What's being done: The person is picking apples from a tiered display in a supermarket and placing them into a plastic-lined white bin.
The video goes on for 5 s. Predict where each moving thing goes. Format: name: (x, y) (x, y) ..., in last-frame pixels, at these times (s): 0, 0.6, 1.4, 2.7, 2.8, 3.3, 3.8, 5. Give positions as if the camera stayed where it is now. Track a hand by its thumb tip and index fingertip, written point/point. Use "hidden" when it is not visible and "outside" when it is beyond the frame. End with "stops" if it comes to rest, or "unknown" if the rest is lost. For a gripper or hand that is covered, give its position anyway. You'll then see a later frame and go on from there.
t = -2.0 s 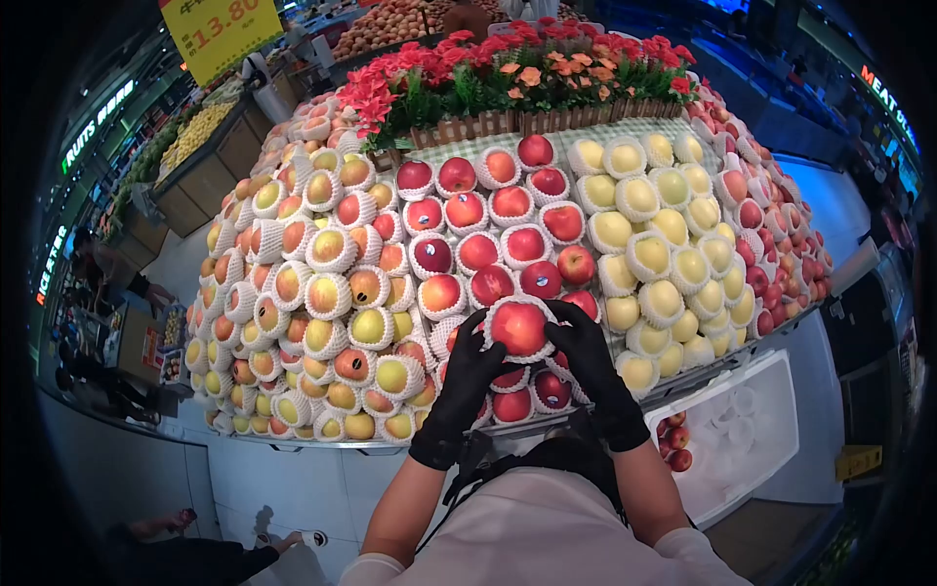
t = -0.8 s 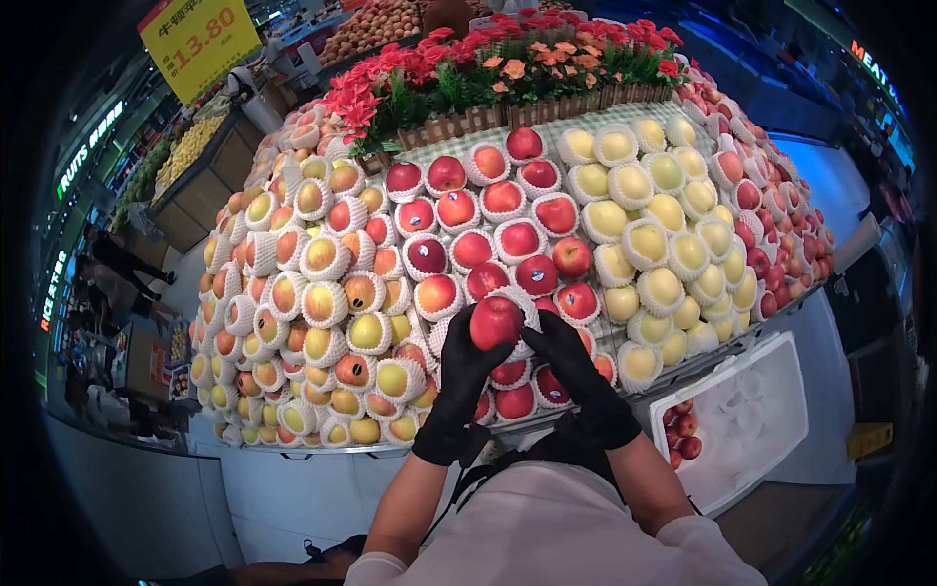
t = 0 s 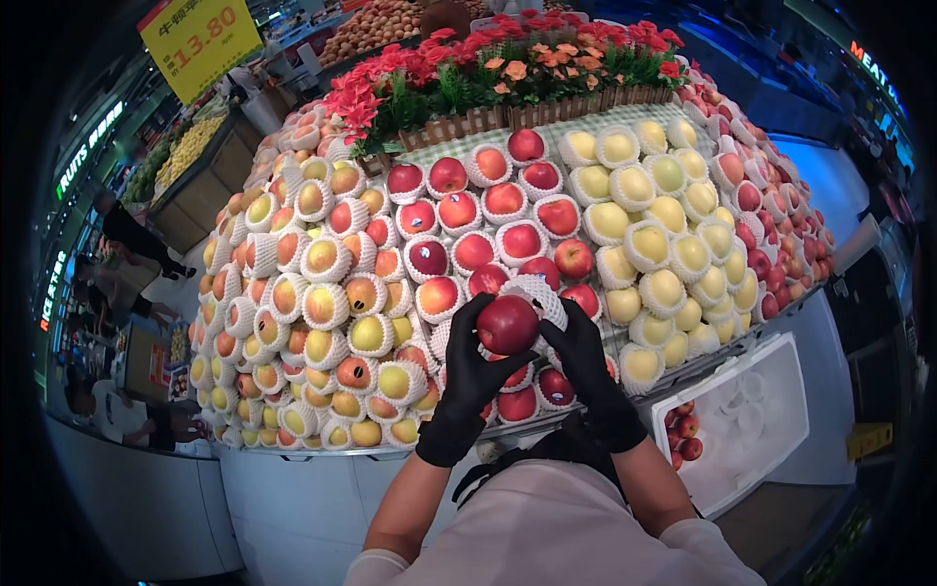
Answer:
red apple: (507, 324) (506, 327) (495, 342) (466, 338) (458, 339) (453, 349) (460, 371) (614, 410)
white foam net sleeve: (537, 302) (549, 319) (550, 332) (545, 361) (540, 362) (532, 367) (540, 373) (655, 415)
left hand: (533, 358)/(490, 300) (539, 363)/(489, 298) (531, 378)/(486, 309) (489, 363)/(469, 330) (487, 367)/(475, 334) (480, 377)/(472, 340) (466, 401)/(468, 355) (606, 427)/(622, 390)
right hand: (539, 325)/(544, 301) (553, 325)/(551, 308) (559, 325)/(571, 296) (562, 350)/(565, 339) (558, 352)/(560, 342) (547, 363)/(557, 356) (551, 387)/(556, 378) (666, 428)/(663, 423)

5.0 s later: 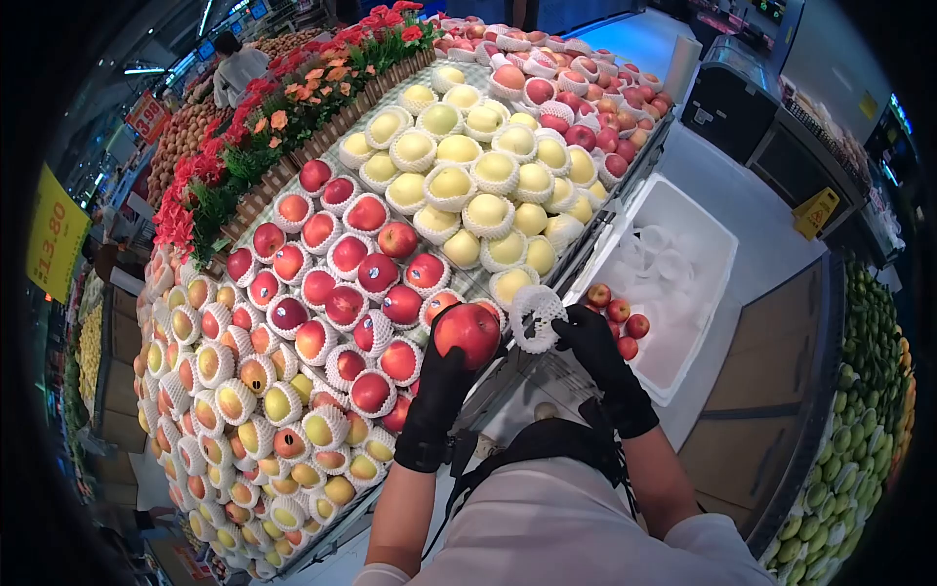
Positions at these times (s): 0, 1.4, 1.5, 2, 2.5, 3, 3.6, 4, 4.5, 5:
red apple: (466, 335) (552, 338) (552, 337) (602, 323) (617, 327) (645, 295) (614, 311) (599, 328) stops
left hand: (458, 353)/(471, 315) (570, 361)/(542, 326) (564, 348)/(537, 328) (617, 346)/(593, 314) (637, 356)/(617, 313) (542, 327)/(566, 337) (495, 349)/(521, 353) (480, 364)/(504, 363) (481, 361)/(505, 362) (479, 351)/(507, 351)
right hand: (554, 322)/(553, 320) (691, 273)/(688, 272) (696, 265)/(698, 260) (661, 307)/(652, 297) (605, 358)/(605, 305) (638, 315)/(641, 282) (612, 329)/(611, 302) (595, 340)/(595, 312) (589, 343)/(589, 318) (597, 333)/(592, 313)

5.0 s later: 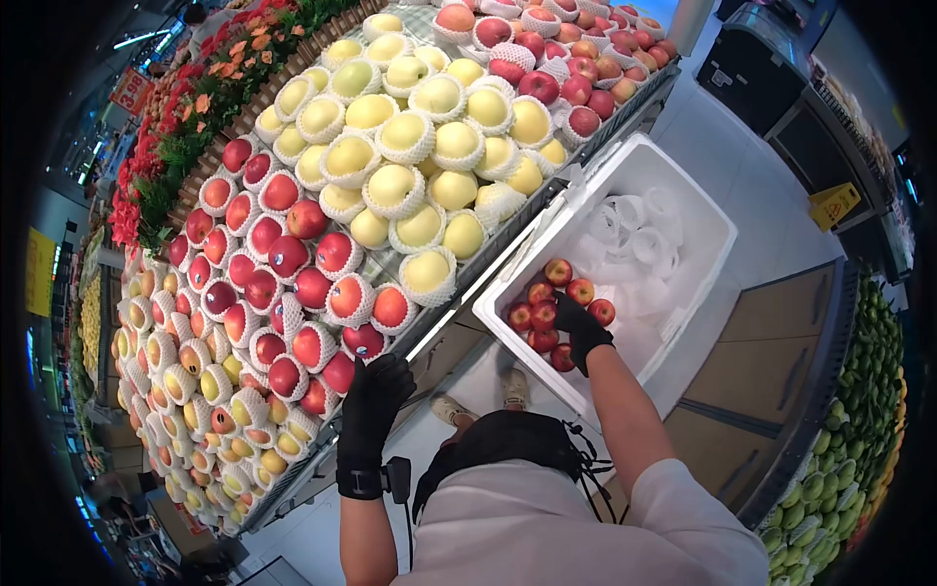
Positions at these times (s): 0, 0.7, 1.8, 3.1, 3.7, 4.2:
left hand: (354, 361)/(391, 359) (333, 373)/(352, 375) (298, 430)/(307, 430) (237, 404)/(244, 403) (237, 391)/(243, 383) (236, 386)/(244, 379)
right hand: (549, 318)/(547, 293) (560, 266)/(566, 284) (437, 308)/(433, 303) (322, 315)/(327, 308) (314, 301)/(314, 293) (298, 285)/(302, 283)

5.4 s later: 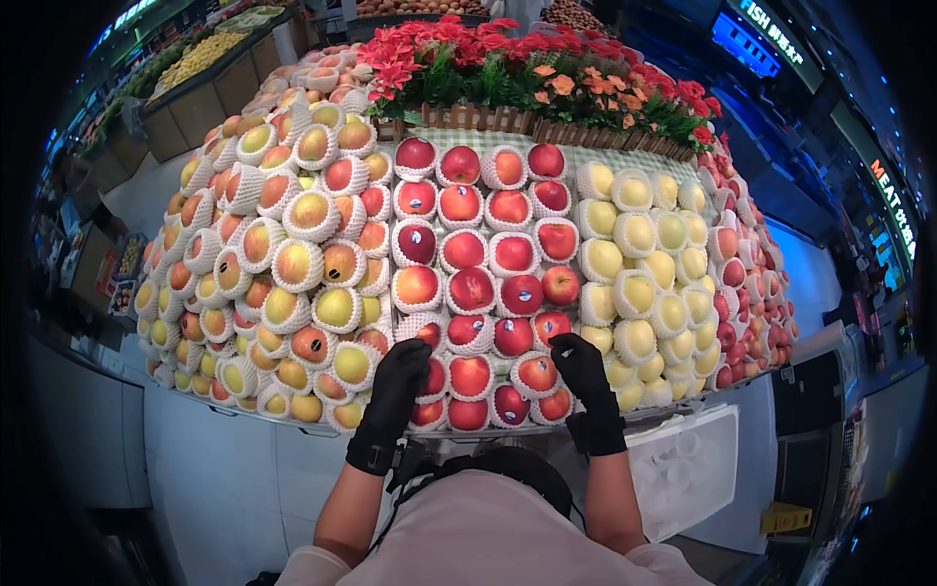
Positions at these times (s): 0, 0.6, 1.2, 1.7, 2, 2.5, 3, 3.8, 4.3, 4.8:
red-yellow apple: (561, 284) (561, 284) (558, 282) (571, 283) (546, 306) (500, 339) (491, 333) (493, 334) (491, 327) (502, 338)
left hand: (423, 359)/(423, 344) (417, 356)/(425, 353) (412, 360)/(419, 355) (424, 353)/(433, 349) (454, 341)/(466, 333) (480, 335)/(497, 323) (472, 335)/(494, 329) (506, 362)/(500, 329) (476, 338)/(480, 310) (488, 377)/(486, 348)
right hand: (555, 351)/(554, 342) (563, 325)/(577, 288) (548, 298)/(567, 266) (557, 300)/(586, 265) (543, 323)/(560, 286) (509, 354)/(522, 301) (519, 345)/(513, 326) (513, 376)/(526, 311) (511, 353)/(531, 306) (520, 338)/(517, 313)

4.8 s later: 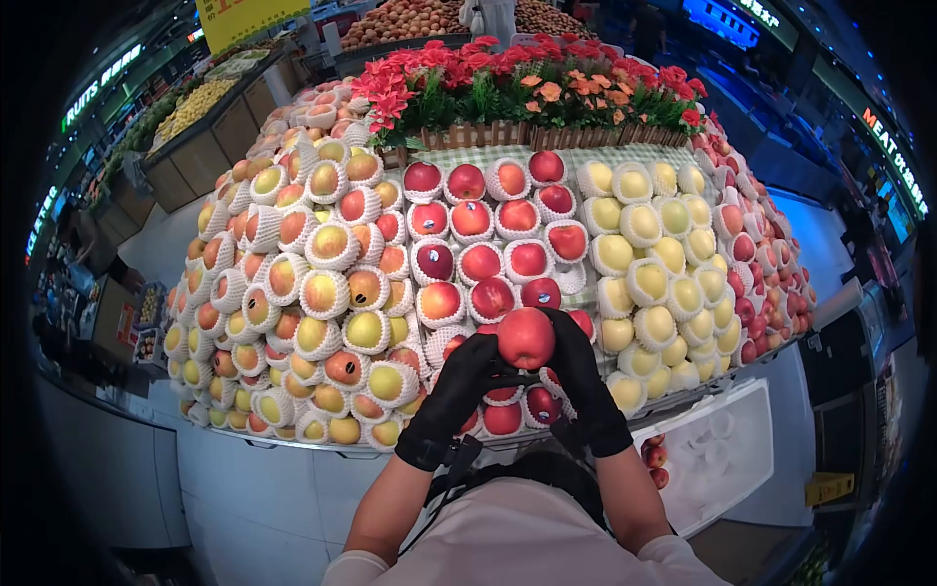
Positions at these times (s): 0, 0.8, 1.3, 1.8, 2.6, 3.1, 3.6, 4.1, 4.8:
red-yellow apple: (526, 338) (473, 355) (453, 369) (491, 372) (624, 410) (701, 438) (704, 468) (680, 458) (653, 451)
left hand: (517, 375)/(511, 348) (483, 384)/(480, 341) (458, 395)/(454, 350) (423, 363)/(445, 351) (506, 368)/(527, 370) (541, 361)/(562, 368) (580, 386)/(593, 392) (554, 403)/(564, 399) (576, 436)/(587, 436)
right hand: (542, 336)/(537, 312) (474, 387)/(500, 334) (428, 405)/(457, 348) (465, 397)/(505, 345) (602, 429)/(641, 394) (685, 453)/(714, 426) (692, 483)/(715, 458) (673, 461)/(685, 456) (649, 448)/(656, 448)

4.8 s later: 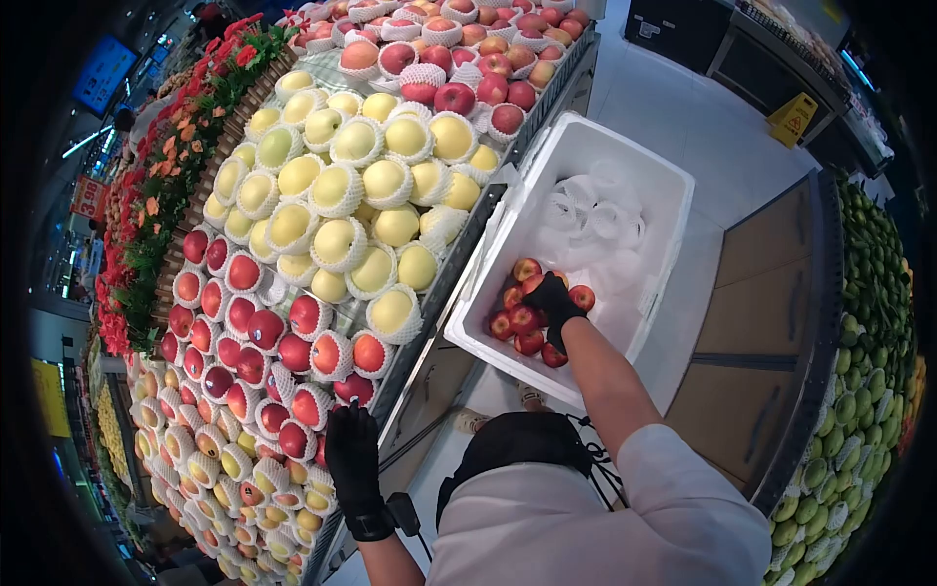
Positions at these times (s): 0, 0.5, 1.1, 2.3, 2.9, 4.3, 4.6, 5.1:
left hand: (331, 424)/(341, 415) (328, 421)/(340, 410) (314, 426)/(325, 414) (284, 460)/(288, 448) (275, 466)/(273, 452) (257, 450)/(249, 438) stops
right hand: (524, 294)/(539, 283) (526, 285)/(532, 279) (538, 276)/(543, 277) (365, 343)/(368, 346) (330, 375)/(329, 371) (278, 349)/(274, 344) (244, 341)/(250, 332) (213, 318)/(195, 293)

